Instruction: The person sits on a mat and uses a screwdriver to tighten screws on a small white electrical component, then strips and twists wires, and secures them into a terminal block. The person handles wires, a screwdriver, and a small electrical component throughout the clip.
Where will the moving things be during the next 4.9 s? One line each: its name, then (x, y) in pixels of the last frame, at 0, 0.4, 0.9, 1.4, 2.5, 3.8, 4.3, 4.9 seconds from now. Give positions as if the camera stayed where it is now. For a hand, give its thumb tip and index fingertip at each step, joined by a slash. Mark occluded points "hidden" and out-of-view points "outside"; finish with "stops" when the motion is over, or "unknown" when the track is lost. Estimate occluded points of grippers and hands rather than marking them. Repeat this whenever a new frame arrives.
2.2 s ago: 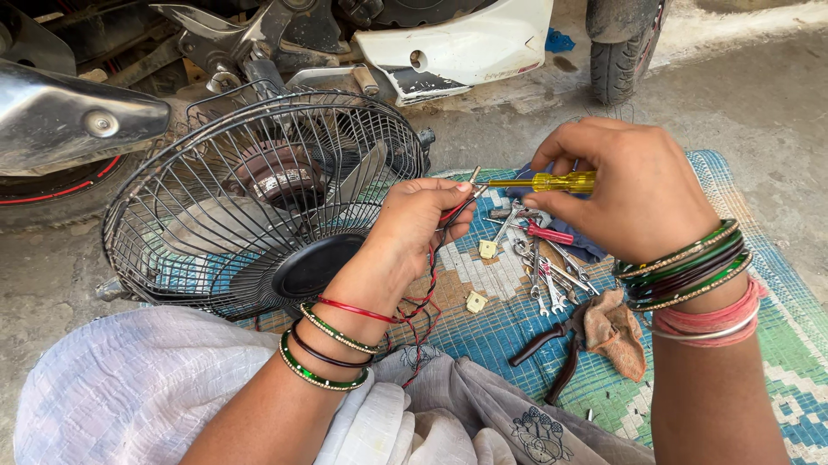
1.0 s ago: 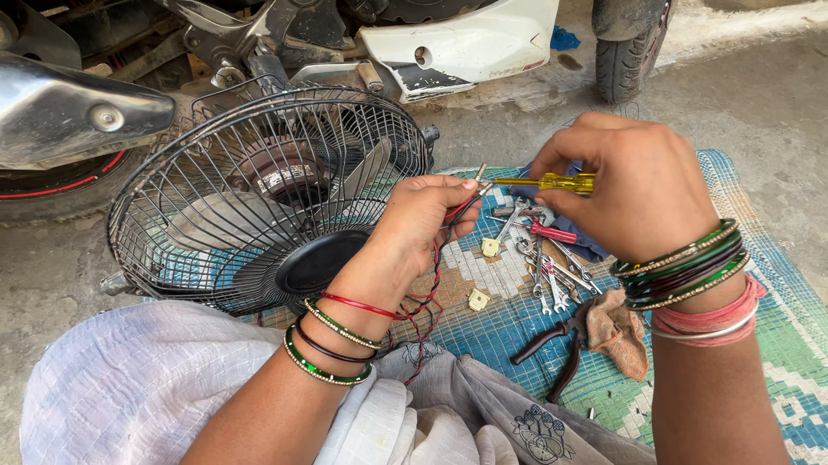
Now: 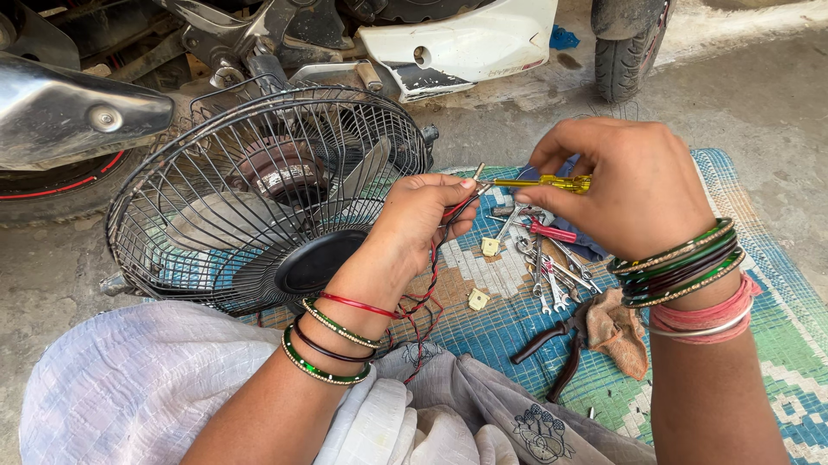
yellow screwdriver: (554, 183) (552, 180) (552, 183) (548, 183) (521, 153) (513, 269) (541, 168) (554, 182)
metal plug pin: (479, 171) (477, 170) (478, 170) (476, 170) (486, 174) (488, 191) (470, 174) (472, 173)
metal plug pin: (485, 187) (484, 187) (484, 186) (482, 186) (490, 191) (500, 206) (484, 191) (485, 195)
left hand: (466, 184)/(473, 190) (466, 182)/(473, 189) (466, 182)/(473, 188) (464, 183)/(471, 188) (476, 186)/(481, 192) (483, 203)/(486, 206) (472, 199)/(472, 194) (478, 202)/(473, 190)
right hand: (525, 194)/(544, 162) (535, 193)/(542, 168) (538, 197)/(537, 170) (525, 199)/(539, 166) (496, 184)/(504, 178) (500, 274)/(515, 274) (557, 189)/(547, 160) (571, 185)/(565, 167)

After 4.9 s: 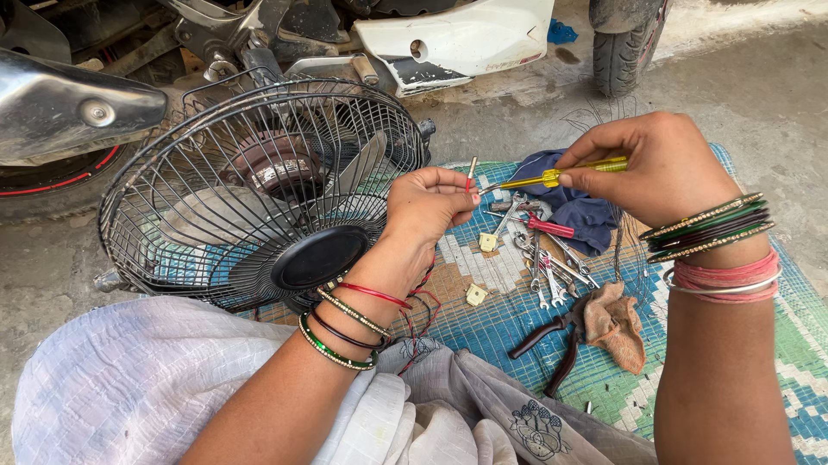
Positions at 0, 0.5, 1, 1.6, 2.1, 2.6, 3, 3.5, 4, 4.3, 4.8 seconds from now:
red and black twisted wire: (426, 279) (423, 295) stops
metal plug pin: (472, 168) (486, 169) stops
right hand: (571, 179)/(565, 162) (569, 172)/(570, 157) (561, 172)/(565, 159) (562, 168)/(565, 158) (560, 171)/(564, 159) (555, 174)/(560, 159) (557, 188)/(551, 162) (553, 184)/(540, 165) (544, 183)/(541, 163) (543, 181)/(546, 165) (546, 180)/(550, 166)

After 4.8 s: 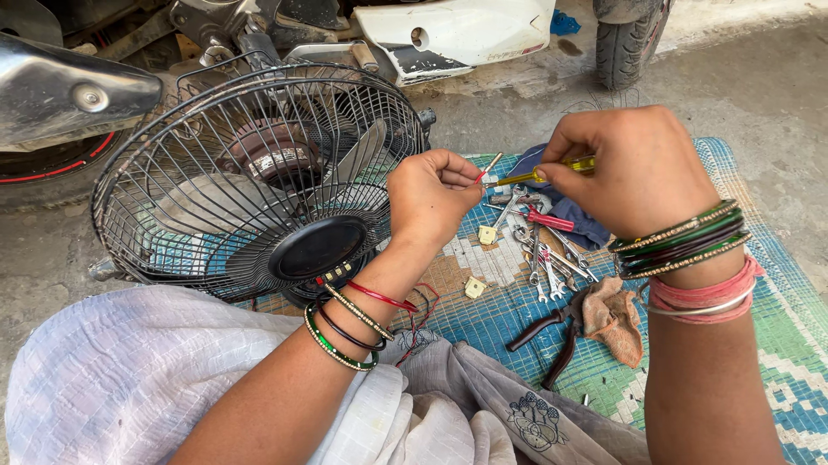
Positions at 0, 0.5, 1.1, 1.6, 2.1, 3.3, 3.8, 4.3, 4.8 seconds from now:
yellow screwdriver: (543, 174) (546, 170) (547, 170) (571, 123) (505, 158) (496, 163) (495, 163) (493, 166) (504, 150)
metal plug pin: (493, 163) (493, 162) (494, 159) (492, 152) (501, 147) (504, 150) (504, 151) (501, 152) (497, 149)
left hand: (480, 189)/(475, 176) (480, 189)/(474, 176) (480, 186)/(476, 173) (482, 181)/(476, 170) (490, 180)/(485, 160) (501, 195)/(482, 160) (500, 195)/(482, 160) (499, 194)/(482, 157) (490, 188)/(471, 146)
right hand: (549, 171)/(553, 157) (548, 173)/(549, 155) (558, 174)/(548, 150) (551, 157)/(563, 135) (500, 180)/(509, 165) (504, 183)/(507, 169) (503, 183)/(510, 169) (503, 183)/(504, 169) (512, 170)/(512, 156)

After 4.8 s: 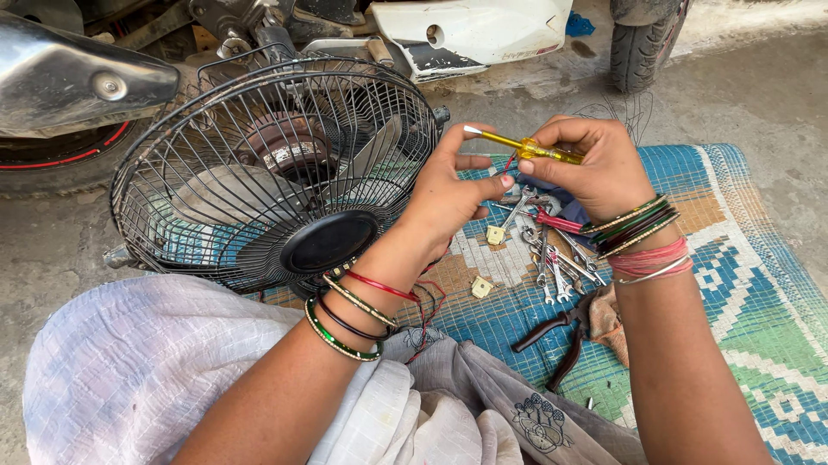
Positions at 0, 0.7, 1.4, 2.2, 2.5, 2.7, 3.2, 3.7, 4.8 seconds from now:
yellow screwdriver: (528, 149) (532, 128) (497, 265) (509, 284) stops
metal plug pin: (512, 149) (506, 145) hidden hidden (503, 167) (507, 160) hidden hidden hidden
metal plug pin: hidden (515, 168) (524, 180) (522, 195) (506, 185) (506, 182) (526, 169) (511, 172) (540, 161)
left hand: (503, 188)/(485, 145) (509, 178)/(497, 166) (514, 192)/(501, 180) (508, 200)/(502, 192) (495, 190)/(490, 182) (496, 187)/(491, 178) (497, 178)/(494, 171) (505, 184)/(501, 176) (503, 178)/(498, 177)
right hand: (527, 170)/(526, 156) (526, 150)/(518, 143) (499, 281)/(506, 275) (530, 189)/(521, 199) (514, 170)/(511, 166) (514, 174)/(515, 160) (546, 161)/(535, 158) (518, 179)/(517, 173) (557, 160)/(552, 142)

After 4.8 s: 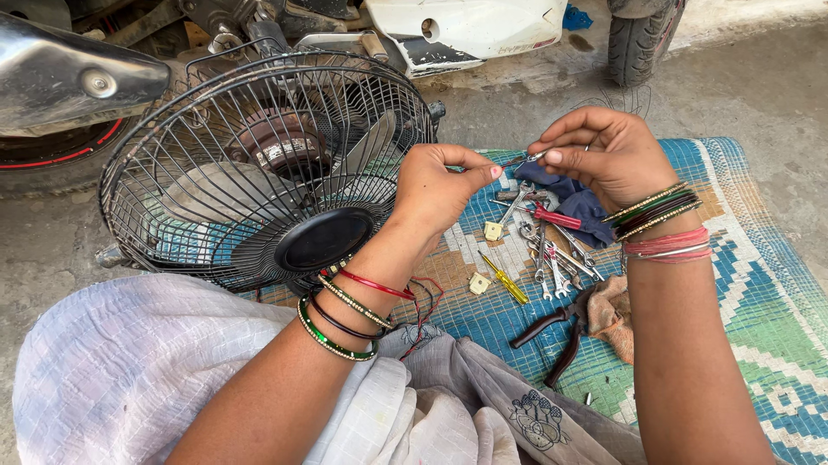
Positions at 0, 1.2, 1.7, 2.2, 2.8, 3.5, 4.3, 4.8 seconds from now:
metal plug pin: hidden hidden hidden hidden hidden (517, 147) (529, 159) (535, 157)
metal plug pin: (536, 156) (528, 168) (529, 164) (512, 165) (513, 164) (521, 163) (517, 195) (519, 193)
left hand: (499, 173)/(494, 173) (503, 168)/(494, 163) (498, 167)/(487, 165) (499, 169)/(489, 165) (503, 170)/(494, 163) (500, 161)/(495, 151) (505, 180)/(505, 187) (504, 177)/(506, 184)
right hand: (553, 155)/(548, 137) (546, 167)/(538, 158) (545, 162)/(540, 152) (531, 164)/(525, 158) (532, 164)/(527, 156) (548, 145)/(538, 141) (532, 156)/(530, 146) (545, 156)/(537, 143)

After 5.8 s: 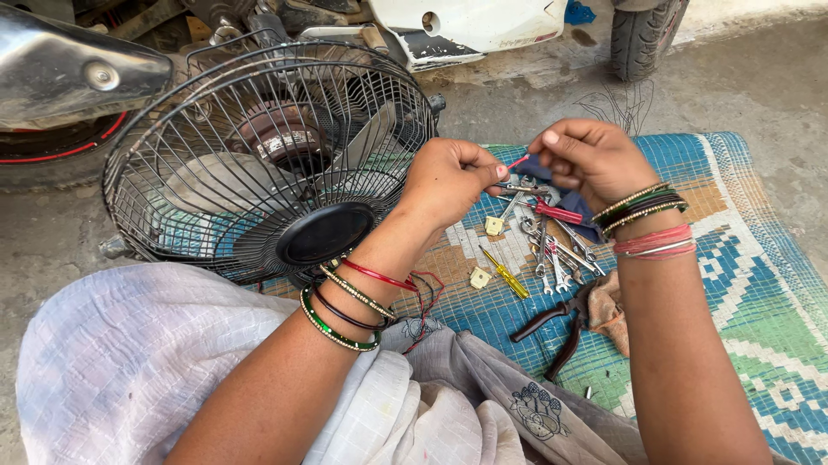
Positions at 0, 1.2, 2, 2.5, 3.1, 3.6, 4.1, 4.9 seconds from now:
metal plug pin: hidden hidden hidden hidden hidden (540, 147) (536, 143) (513, 159)
metal plug pin: (519, 189) (517, 192) hidden hidden (506, 173) (511, 176) (509, 179) hidden
left hand: (505, 172)/(504, 175) (505, 174)/(502, 172) (495, 163)/(495, 161) (498, 161)/(495, 159) (493, 154)/(491, 150) (496, 157)/(494, 152) (497, 159)/(494, 155) (495, 165)/(494, 162)
right hand: (546, 136)/(534, 147) (548, 142)/(539, 149) (520, 150)/(519, 161) (525, 152)/(524, 149) (524, 141)/(524, 138) (558, 139)/(553, 122) (553, 127)/(552, 118) (521, 145)/(526, 137)

